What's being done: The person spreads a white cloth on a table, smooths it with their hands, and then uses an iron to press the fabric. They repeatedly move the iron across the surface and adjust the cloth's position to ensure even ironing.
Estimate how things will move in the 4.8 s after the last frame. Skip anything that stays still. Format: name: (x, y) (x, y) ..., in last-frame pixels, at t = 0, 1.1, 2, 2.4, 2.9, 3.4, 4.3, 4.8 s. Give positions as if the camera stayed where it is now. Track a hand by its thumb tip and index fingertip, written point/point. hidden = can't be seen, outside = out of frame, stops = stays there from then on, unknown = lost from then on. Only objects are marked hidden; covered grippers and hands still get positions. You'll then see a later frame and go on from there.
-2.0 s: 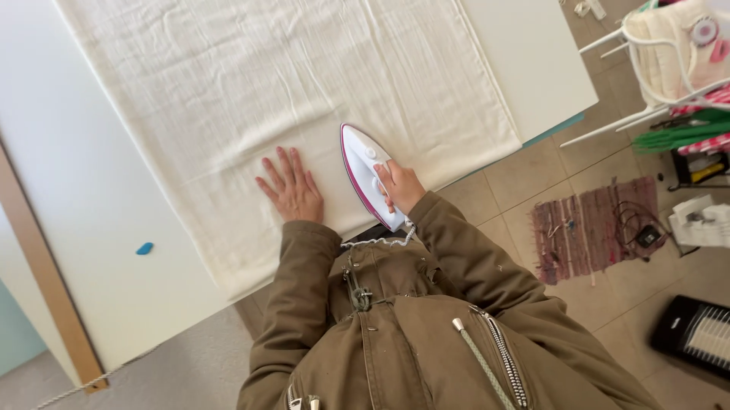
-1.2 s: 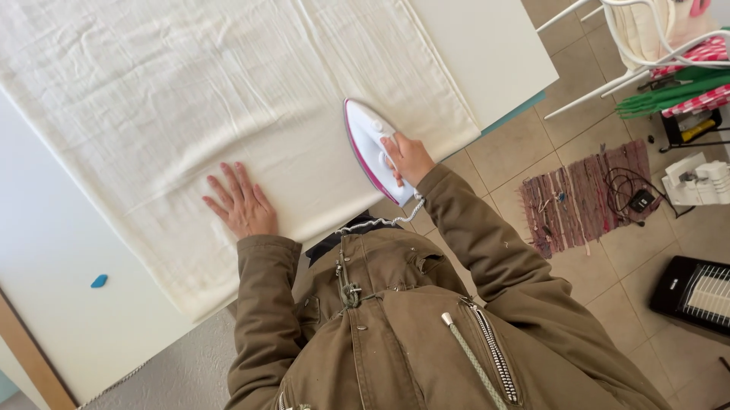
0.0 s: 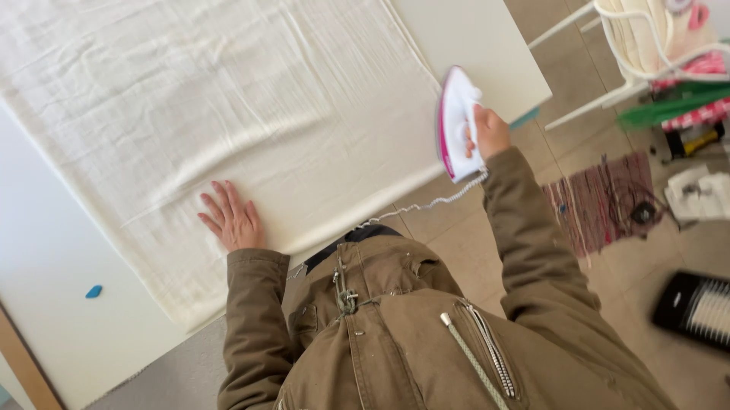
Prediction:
white and pink iron: (460, 125) (256, 160) (326, 113) (391, 85) (421, 81) (278, 164) (163, 205) (161, 196)
braided iron power cord: (394, 213) (307, 247) (352, 219) (393, 199) (418, 189) (336, 233) (263, 261) (255, 264)
left hand: (244, 203)/(224, 182) (217, 186)/(197, 163) (214, 187)/(195, 163) (214, 186)/(194, 162) (212, 190)/(189, 169) (204, 235)/(169, 221) (211, 262)/(173, 251) (212, 265)/(175, 253)
right hand: (474, 108)/(466, 125) (251, 159)/(270, 165) (325, 103)/(336, 112) (394, 69)/(398, 83) (424, 65)/(427, 79) (277, 158)/(288, 163) (151, 204)/(174, 198) (149, 202)/(174, 194)

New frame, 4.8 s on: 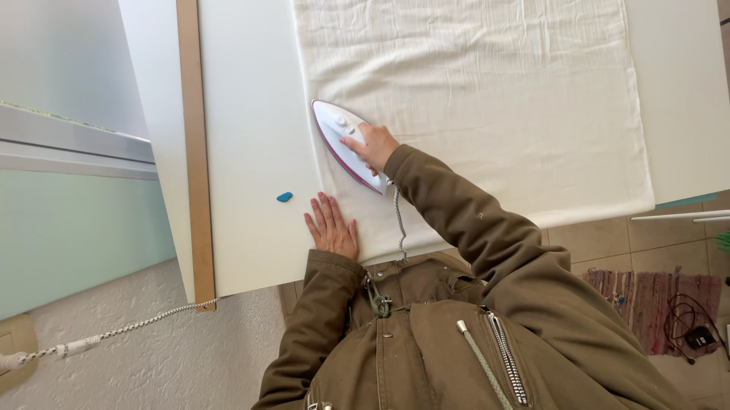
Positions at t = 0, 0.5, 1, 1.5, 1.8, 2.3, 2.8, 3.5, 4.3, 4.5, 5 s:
white and pink iron: (349, 145) (369, 170) (418, 151) (426, 160) (432, 158) (477, 152) (493, 169) (465, 170) (658, 256) (659, 233) (658, 191)
white cloth: (473, 114) (473, 114) (473, 114) (473, 114) (473, 114) (473, 114) (473, 114) (473, 114) (473, 114) (473, 114) (460, 135)
braided iron power cord: (403, 237) (404, 244) (433, 233) (444, 237) (449, 239) (470, 233) (481, 239) (475, 240) (497, 244) (491, 236) (481, 209)
left hand: (352, 222)/(328, 199) (338, 153)/(323, 130) (347, 156)/(329, 133) (344, 159)/(325, 135) (344, 157)/(326, 134) (342, 157)/(324, 133) (341, 156)/(323, 133) (340, 160)/(321, 137) (339, 208)/(317, 179) (326, 225)/(297, 207) (318, 223)/(300, 227)
right hand: (342, 147)/(355, 147) (364, 169)/(378, 176) (412, 152)/(422, 160) (425, 157)/(433, 162) (432, 153)/(435, 157) (473, 146)/(473, 154) (497, 164)/(495, 168) (468, 163)/(470, 168) (637, 242)/(644, 239) (606, 215)/(633, 206) (611, 170)/(632, 171)

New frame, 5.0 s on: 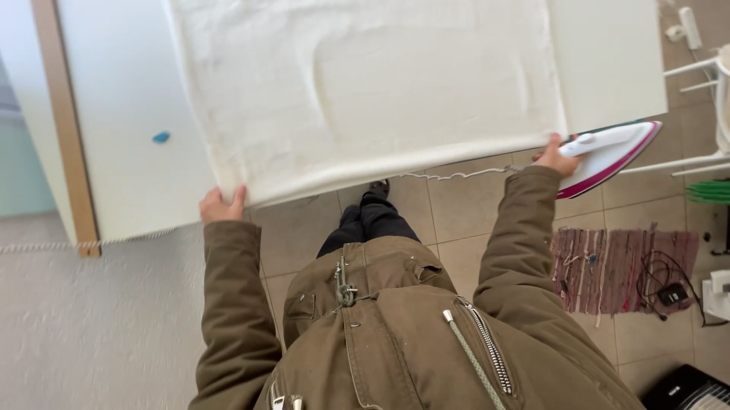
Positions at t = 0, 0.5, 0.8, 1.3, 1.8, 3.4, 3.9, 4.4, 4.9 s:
white and pink iron: (602, 155) (613, 215) (601, 236) (498, 243) (296, 182) (402, 50) (509, 74) (605, 96) (361, 160)
white cloth: (371, 85) (374, 122) (365, 139) (312, 73) stops
braided iron power cord: (428, 177) (446, 223) (448, 244) (325, 249) (261, 231) (343, 235) (273, 300) (148, 227) (184, 212)
left hand: (243, 188)/(224, 193) (250, 254)/(242, 253) (255, 271)/(248, 269) (303, 254)/(303, 236) (229, 180)/(237, 173) (353, 243)/(356, 230) (191, 319)/(192, 321) (11, 236)/(5, 219) (210, 142)/(209, 122)
right hand: (557, 133)/(579, 133) (566, 196)/(586, 193) (555, 216)/(573, 213) (508, 249)/(506, 244) (292, 185)/(304, 176) (467, 53)/(429, 59) unknown

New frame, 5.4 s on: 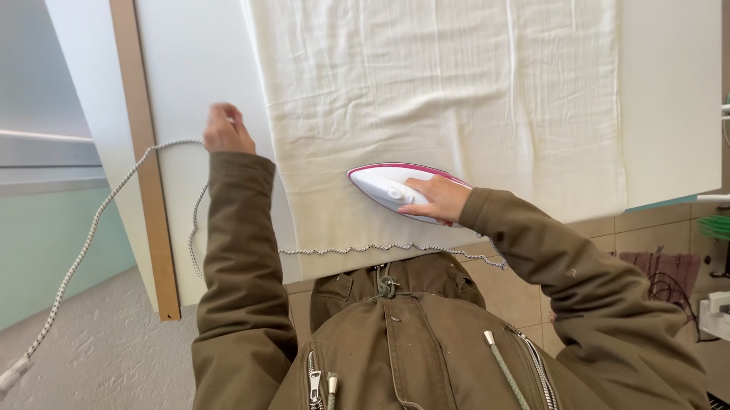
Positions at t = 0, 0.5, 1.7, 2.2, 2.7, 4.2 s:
white and pink iron: (408, 191) (397, 194) (336, 146) (329, 152) (331, 171) (344, 173)
braided iron power cord: (291, 252) (316, 255) (300, 259) (296, 260) (295, 266) (290, 266)
left hand: (253, 119)/(251, 120) (332, 154)/(326, 155) (295, 85)/(301, 64) (280, 64)/(291, 61) (269, 52)/(286, 56) (259, 48)/(276, 49)
right hand: (400, 211)/(407, 199) (391, 214)/(397, 202) (323, 163)/(335, 146) (320, 174)/(322, 150) (321, 192)/(326, 173) (337, 192)/(345, 179)

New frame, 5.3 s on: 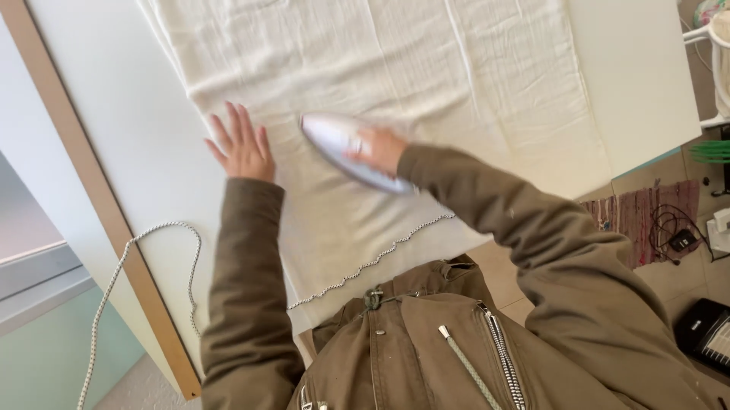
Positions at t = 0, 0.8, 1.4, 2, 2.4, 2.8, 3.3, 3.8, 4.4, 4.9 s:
white and pink iron: (355, 153) (390, 171) (461, 141) (441, 153) (470, 110) (489, 78) (449, 158) (531, 119) (442, 123) (494, 67)
braided iron power cord: (300, 304) (324, 290) (382, 247) (381, 257) (387, 254) (382, 246) (428, 211) (414, 240) (409, 242) (403, 226)
left hand: (264, 134)/(246, 112) (288, 139)/(274, 110) (381, 160)/(364, 130) (382, 153)/(372, 124) (383, 154)/(371, 125) (371, 156)/(359, 127) (404, 134)/(391, 105) (401, 133)/(387, 105) (387, 101)/(383, 69) (390, 90)/(381, 61)
right hand: (347, 162)/(357, 151) (386, 164)/(394, 153) (462, 137)/(465, 133) (442, 141)/(445, 137) (468, 98)/(467, 103) (493, 55)/(491, 66) (448, 151)/(454, 142) (536, 104)/(532, 111) (435, 123)/(442, 117) (492, 51)/(496, 60)

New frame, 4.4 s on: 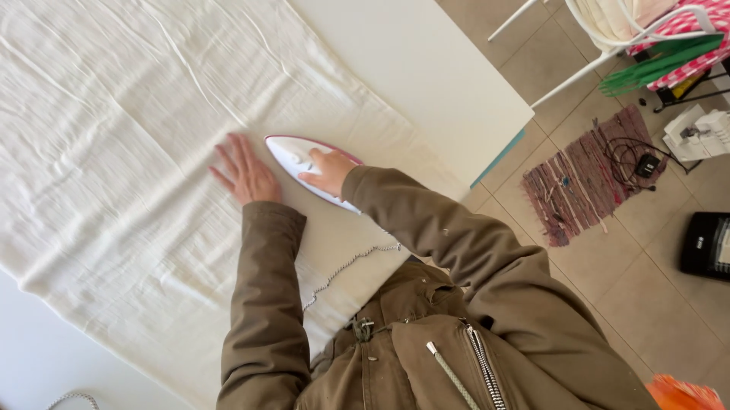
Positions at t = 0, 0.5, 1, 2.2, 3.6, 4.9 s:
white and pink iron: (314, 170) (348, 99) (360, 90) (381, 133) (348, 185) (403, 155)
braided iron power cord: (315, 298) (307, 283) (307, 282) (317, 260) (335, 250) (331, 261)
left hand: (258, 161)/(241, 135) (253, 154)/(234, 129) (251, 155)/(233, 130) (280, 169)/(258, 147) (293, 207)/(266, 188) (290, 207)/(263, 188)
right hand: (302, 175)/(315, 161) (336, 86)/(349, 90) (353, 72)/(363, 77) (377, 124)/(389, 129) (343, 185)/(354, 172) (399, 149)/(407, 149)

